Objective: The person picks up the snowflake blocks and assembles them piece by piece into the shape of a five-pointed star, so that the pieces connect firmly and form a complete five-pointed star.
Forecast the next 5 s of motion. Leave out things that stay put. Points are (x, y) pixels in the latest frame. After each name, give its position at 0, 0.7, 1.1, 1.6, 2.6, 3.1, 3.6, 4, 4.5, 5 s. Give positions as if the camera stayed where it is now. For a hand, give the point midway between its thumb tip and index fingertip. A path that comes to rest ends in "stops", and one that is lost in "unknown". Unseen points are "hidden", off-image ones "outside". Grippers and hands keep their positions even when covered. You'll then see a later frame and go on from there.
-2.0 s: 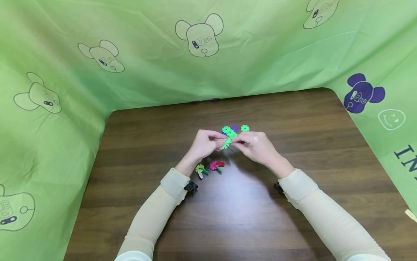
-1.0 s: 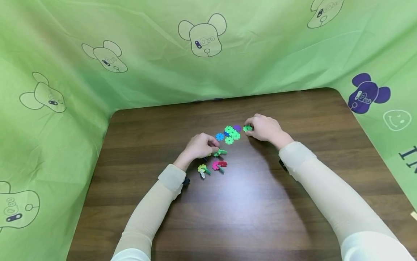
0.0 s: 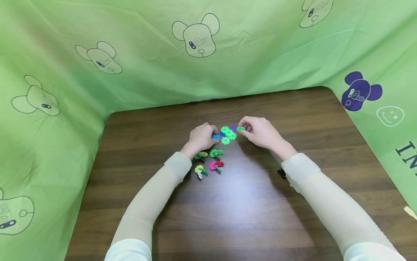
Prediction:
light blue snowflake block: (216, 136) (222, 134) (226, 135) (226, 135) (215, 136) (215, 138) (214, 140) (214, 141) (215, 140) (220, 141)
green snowflake block: (240, 128) (238, 132) (233, 137) (231, 137) (221, 137) (219, 138) (219, 139) (221, 141) (223, 143) (226, 145)
right hand: (250, 130) (248, 136) (245, 140) (244, 139) (244, 134) (243, 135) (245, 136) (241, 137) (242, 136) (239, 139)

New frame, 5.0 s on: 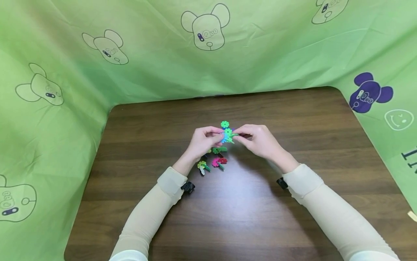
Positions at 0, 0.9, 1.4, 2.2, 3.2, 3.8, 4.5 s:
light blue snowflake block: (225, 138) (225, 145) (214, 142) (215, 140) (219, 139) (221, 140) (211, 140)
green snowflake block: (231, 141) (230, 148) (218, 145) (221, 143) (224, 143) (225, 144) (215, 144)
green snowflake block: (234, 135) (229, 141) (218, 138) (220, 136) hidden hidden (217, 138)
purple snowflake block: (236, 127) (236, 127) (236, 127) (235, 130) (230, 131) (231, 134) (221, 135)
left hand: (236, 134) (236, 140) (224, 137) (226, 136) (230, 135) (231, 137) (222, 137)
right hand: (245, 137) (242, 143) (254, 124) (250, 132) (245, 132) (244, 135) (235, 131)

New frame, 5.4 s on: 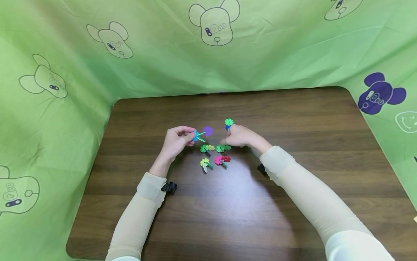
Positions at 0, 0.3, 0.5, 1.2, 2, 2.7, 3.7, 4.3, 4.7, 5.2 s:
light blue snowflake block: (196, 136) (197, 136) (200, 138) (211, 137) (212, 136) (210, 136) stops
green snowflake block: (201, 140) (203, 140) (205, 141) (216, 141) (217, 139) (214, 140) (213, 143) (215, 150) stops
green snowflake block: (201, 133) (203, 134) (205, 135) (217, 134) (217, 132) (215, 133) (214, 137) hidden hidden hidden
purple snowflake block: (208, 131) (210, 132) (212, 133) (223, 132) (223, 130) (222, 131) (221, 135) (224, 143) stops
green and brown snowflake block unit: (223, 149) (223, 149) (224, 142) (230, 115) (229, 118) (231, 120) (229, 125) (229, 130) stops
left hand: (207, 133) (209, 133) (211, 134) (222, 133) (222, 132) (221, 131) (226, 131) (234, 139) stops
right hand: (237, 143) (237, 146) (237, 140) (246, 112) (245, 116) (247, 122) (247, 127) (245, 128) stops

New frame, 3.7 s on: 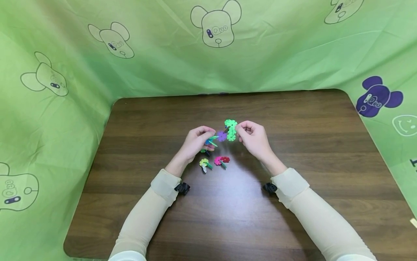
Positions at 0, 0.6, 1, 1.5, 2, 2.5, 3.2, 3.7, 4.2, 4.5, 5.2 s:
light blue snowflake block: (208, 141) (208, 140) (208, 139) (209, 140) (201, 137) hidden hidden hidden (209, 153) stops
green snowflake block: (214, 144) (216, 151) (214, 150) (216, 151) hidden hidden hidden hidden (215, 150) stops
green snowflake block: (214, 138) hidden hidden hidden hidden hidden hidden hidden (212, 145) stops
purple snowflake block: (222, 136) (225, 145) (223, 143) (223, 143) (217, 136) (217, 137) (217, 135) (218, 135) (217, 139) stops
green and brown snowflake block unit: (230, 126) (230, 131) (230, 131) (230, 130) (222, 125) (221, 124) (220, 122) (220, 122) (216, 125) (216, 126) (215, 128)
left hand: (226, 132) (234, 141) (234, 139) (234, 139) (227, 133) (227, 131) (227, 129) (228, 131) (228, 120) (228, 126) (227, 126)
right hand: (247, 129) (245, 130) (244, 127) (244, 128) (245, 128) (244, 138) (245, 134) (244, 133) (241, 134) stops

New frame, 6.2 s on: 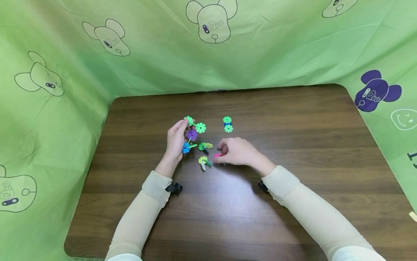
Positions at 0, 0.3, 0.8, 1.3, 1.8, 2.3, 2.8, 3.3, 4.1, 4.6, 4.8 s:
light blue snowflake block: (186, 148) (188, 149) (195, 150) (201, 152) (205, 151) (209, 152) (211, 153) (204, 151) stops
green snowflake block: (193, 146) (195, 147) (202, 149) (208, 147) (212, 148) (216, 149) (218, 149) (210, 147) stops
green snowflake block: (189, 141) (191, 142) (199, 143) (203, 144) (208, 144) (211, 144) (213, 145) (205, 142) stops
purple snowflake block: (192, 135) (195, 136) (203, 137) (209, 139) (212, 139) (217, 139) (218, 140) (209, 137) (206, 137) stops
green and brown snowflake block unit: (190, 122) (193, 123) (200, 123) (204, 125) (207, 124) (209, 125) (209, 125) (200, 124) stops
green snowflake block: (201, 128) (203, 129) (211, 131) (216, 130) (220, 130) (222, 129) (223, 130) (214, 126) (211, 126) stops
pink, red and green snowflake block unit: (218, 157) (219, 158) (227, 139) (233, 125) (235, 122) (236, 123) (236, 124) (226, 121) (223, 118) stops
left hand: (202, 121) (205, 122) (215, 123) (224, 128) (227, 128) (230, 128) (231, 129) (221, 127) (218, 126) stops
right hand: (227, 155) (228, 155) (234, 138) (245, 123) (248, 118) (249, 119) (249, 120) (247, 117) (241, 129) stops

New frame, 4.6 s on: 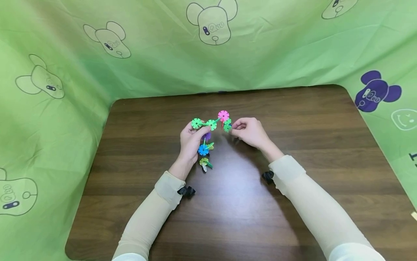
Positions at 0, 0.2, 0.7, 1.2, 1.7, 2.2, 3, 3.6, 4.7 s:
light blue snowflake block: (203, 149) (204, 150) (205, 150) (210, 151) (223, 156) (229, 158) (229, 160) (226, 159) (199, 147)
green snowflake block: (210, 145) (210, 145) (212, 145) (216, 146) (227, 148) (230, 149) (230, 152) (226, 150) (197, 139)
green snowflake block: (205, 142) (205, 142) (206, 142) (210, 143) (220, 148) (223, 151) (224, 154) (221, 153) (192, 144)
purple snowflake block: (207, 136) (208, 136) (208, 136) (211, 136) (217, 142) (219, 146) (219, 148) (216, 147) (186, 139)
green and brown snowflake block unit: (197, 124) (197, 124) (198, 124) (200, 127) (201, 134) (204, 140) (207, 149) (204, 148) (176, 143)
green snowflake block: (212, 125) (212, 125) (212, 124) (214, 126) (217, 130) (216, 135) (215, 138) (212, 137) (180, 131)
pink, red and green snowflake block unit: (223, 117) (223, 117) (223, 116) (225, 116) (219, 117) (216, 121) (215, 125) (210, 123) (175, 119)
green snowflake block: (227, 128) (227, 130) (226, 132) (225, 131) (227, 128) (227, 129) (226, 132) (221, 131) (188, 123)
left hand: (219, 125) (219, 125) (220, 125) (222, 127) (227, 126) (229, 127) (230, 125) (224, 124) (191, 120)
right hand: (242, 131) (242, 133) (241, 135) (241, 134) (242, 130) (242, 129) (240, 131) (237, 130) (222, 160)

